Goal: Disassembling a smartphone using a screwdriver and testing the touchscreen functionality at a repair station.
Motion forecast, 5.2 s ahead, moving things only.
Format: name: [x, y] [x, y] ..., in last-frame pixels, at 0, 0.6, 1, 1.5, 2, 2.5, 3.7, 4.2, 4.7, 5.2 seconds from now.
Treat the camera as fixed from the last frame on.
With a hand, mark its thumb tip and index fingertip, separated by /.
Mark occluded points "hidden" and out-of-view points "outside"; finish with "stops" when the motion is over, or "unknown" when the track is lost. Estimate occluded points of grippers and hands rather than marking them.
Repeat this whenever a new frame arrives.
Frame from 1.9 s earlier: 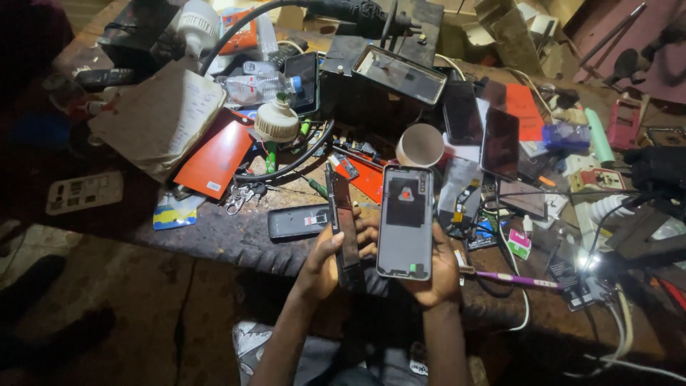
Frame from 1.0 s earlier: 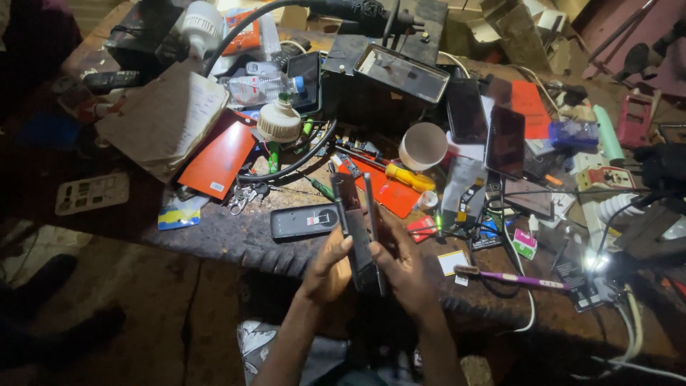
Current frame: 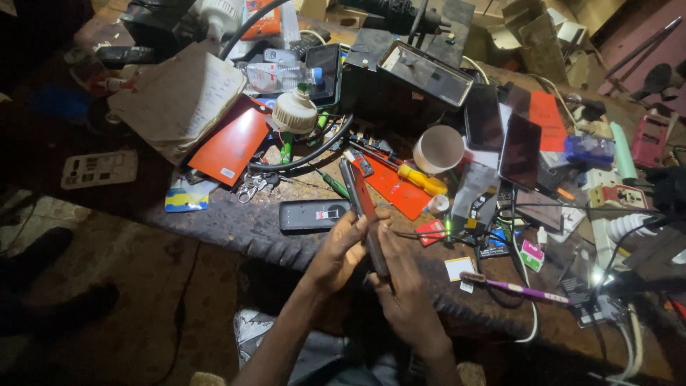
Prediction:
black touchscreen smartphone: [364, 218] [381, 211] [375, 210] [394, 220] [401, 221] [413, 223] [420, 215] [406, 204] [384, 201] [386, 203]
left hand: [367, 221]/[378, 210] [397, 216]/[393, 201] [404, 237]/[367, 192] [395, 252]/[365, 187] [391, 252]/[373, 191] [402, 242]/[397, 194] [413, 256]/[397, 182] [409, 247]/[379, 173] [412, 221]/[383, 185] [405, 202]/[390, 194]
right hand: [371, 274]/[378, 229] [400, 269]/[400, 234] [430, 249]/[415, 227] [433, 207]/[418, 199] [442, 210]/[428, 204] [431, 195]/[423, 192] [454, 168]/[452, 164] [441, 179]/[429, 203] [399, 232]/[402, 222] [394, 223]/[406, 232]

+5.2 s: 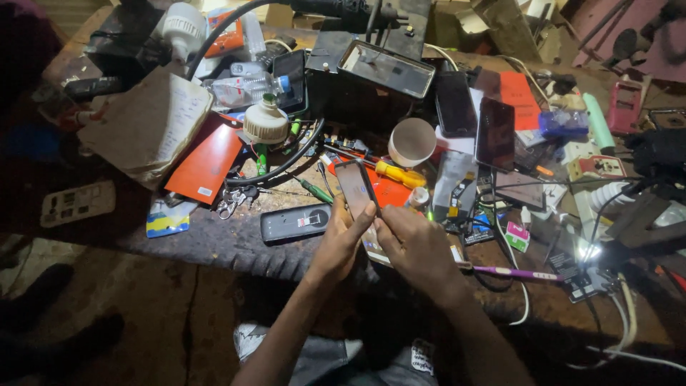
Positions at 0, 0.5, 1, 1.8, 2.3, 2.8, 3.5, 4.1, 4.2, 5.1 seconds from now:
black touchscreen smartphone: [361, 206] [352, 202] [354, 200] [361, 207] [363, 206] [374, 214] [388, 191] [370, 222] stops
left hand: [377, 204]/[365, 196] [360, 191]/[350, 185] [350, 182]/[352, 183] [342, 187]/[360, 189] [338, 180]/[362, 201] [344, 186]/[375, 206] [355, 201]/[400, 221] [383, 209]/[383, 195] [381, 209]/[382, 195] [387, 214]/[370, 199]
right hand: [372, 225]/[386, 232] [372, 240]/[388, 244] [380, 247]/[399, 254] [389, 232]/[393, 230] [408, 235]/[401, 228] [414, 241]/[409, 230] [437, 194]/[425, 189] [392, 179]/[390, 202] [389, 192]/[388, 214] [385, 231]/[397, 247]

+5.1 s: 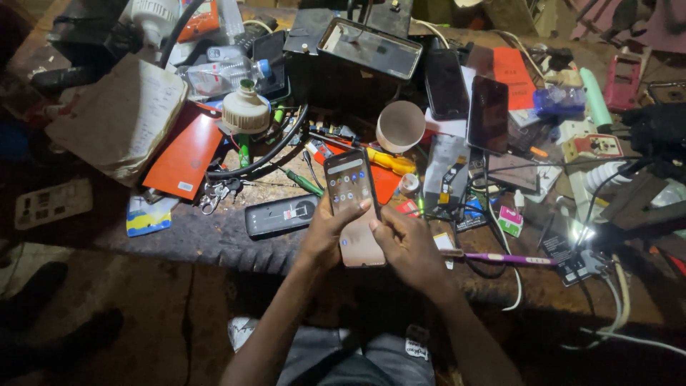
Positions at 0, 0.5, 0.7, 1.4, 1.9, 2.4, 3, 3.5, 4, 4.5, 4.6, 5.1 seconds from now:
black touchscreen smartphone: [355, 209] [369, 197] [377, 194] [350, 182] [347, 182] stops
left hand: [374, 204]/[357, 188] [306, 196]/[338, 181] [321, 187]/[357, 178] [320, 167]/[362, 164] [318, 165]/[362, 164] [316, 167]/[362, 168] [316, 167]/[360, 168] [315, 170]/[357, 166] [310, 167]/[352, 167] [320, 171]/[358, 166] stops
right hand: [372, 222]/[386, 238] [403, 200]/[407, 188] [406, 167]/[399, 148] [358, 188]/[357, 150] [359, 184]/[351, 151] [356, 184]/[353, 139] [352, 185]/[346, 147] [348, 188]/[343, 151] [351, 187]/[348, 147] [347, 183]/[350, 148] [346, 184]/[347, 151] [347, 180]/[349, 155]

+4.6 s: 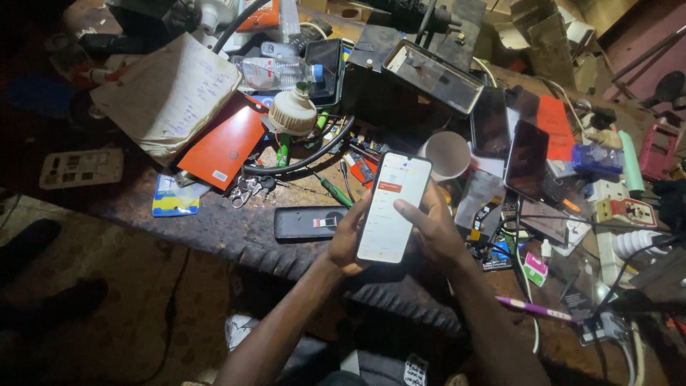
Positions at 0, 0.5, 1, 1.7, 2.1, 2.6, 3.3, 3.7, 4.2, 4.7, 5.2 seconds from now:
black touchscreen smartphone: [393, 209] [393, 210] [340, 208] [296, 273] [320, 283] [325, 283] [326, 282] [327, 280] [329, 279] [330, 290] [334, 276]
left hand: [370, 189]/[410, 191] [370, 189]/[411, 192] [318, 201]/[349, 198] [260, 267]/[315, 254] [292, 277]/[332, 253] [296, 272]/[349, 265] [298, 268]/[345, 255] [296, 266]/[346, 251] [298, 265]/[351, 253] [299, 271]/[356, 281] [303, 264]/[350, 260]
right hand: [394, 207]/[395, 174] [398, 204]/[398, 178] [413, 190]/[408, 174] [339, 236]/[330, 222] [308, 266]/[321, 211] [331, 258]/[331, 218] [332, 260]/[330, 211] [334, 256]/[335, 206] [338, 256]/[337, 204] [357, 289]/[340, 232] [339, 327]/[359, 255]

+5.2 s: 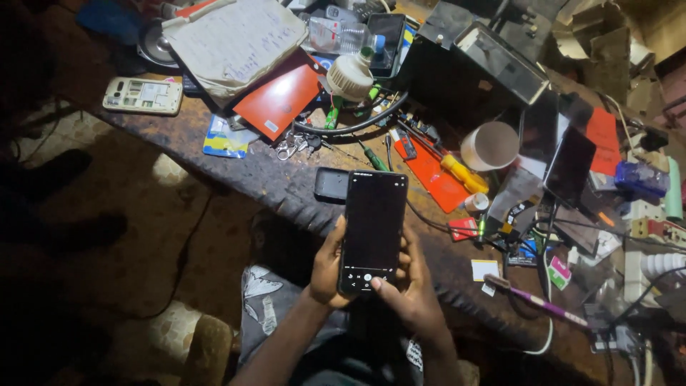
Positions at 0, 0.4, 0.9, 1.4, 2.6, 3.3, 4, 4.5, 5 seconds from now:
black touchscreen smartphone: [372, 234] [368, 236] [319, 282] [315, 293] [314, 271] [311, 232] [360, 170] stops
small SIM card tray: [360, 188] [360, 188] [360, 188] [360, 188] [355, 185] [374, 170] [402, 146] [402, 147] [397, 150]
left hand: [344, 218]/[390, 222] [338, 221]/[391, 227] [291, 269]/[342, 274] [292, 276]/[342, 282] [287, 257]/[338, 262] [283, 218]/[337, 212] [351, 161]/[388, 168] [353, 158]/[392, 167] [351, 161]/[390, 162]
right hand: [373, 279]/[397, 220] [403, 260]/[399, 225] [368, 191]/[362, 195] [358, 190]/[359, 188] [357, 192]/[359, 188] [375, 172]/[374, 176] [392, 150]/[388, 157] stops

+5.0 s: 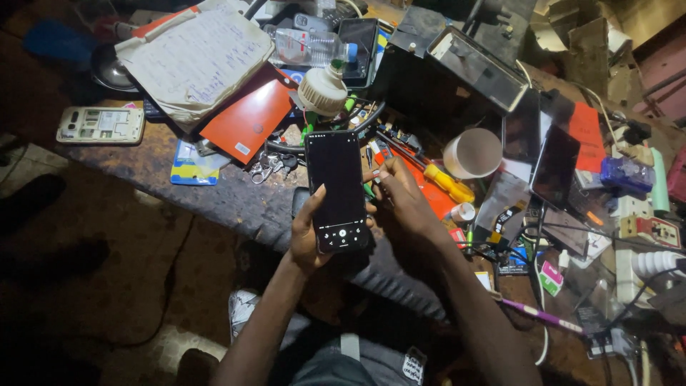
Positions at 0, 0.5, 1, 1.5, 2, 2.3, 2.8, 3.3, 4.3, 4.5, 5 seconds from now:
black touchscreen smartphone: [337, 192] [338, 195] [341, 196] [344, 201] [329, 240] [321, 241] [322, 239] [319, 243] [320, 247] [323, 250] [315, 252]
small SIM card tray: [372, 177] [372, 177] [372, 175] [372, 180] [384, 199] [373, 208] [365, 208] hidden hidden hidden hidden
left hand: [326, 189]/[367, 185] [327, 191]/[369, 198] [338, 196]/[371, 215] [339, 205]/[365, 227] [341, 256]/[337, 267] [334, 262]/[323, 272] [336, 261]/[320, 269] [334, 261]/[323, 270] [334, 265]/[325, 271] [335, 263]/[326, 269] [330, 264]/[323, 276]
right hand: [372, 175]/[367, 181] [379, 179]/[375, 185] [375, 174]/[367, 172] [371, 177]/[372, 177] [397, 196]/[391, 190] [373, 212]/[373, 211] [368, 205]/[355, 206] [369, 220]/[358, 222] [381, 227]/[367, 221] [377, 226]/[365, 222] [371, 236]/[346, 215]

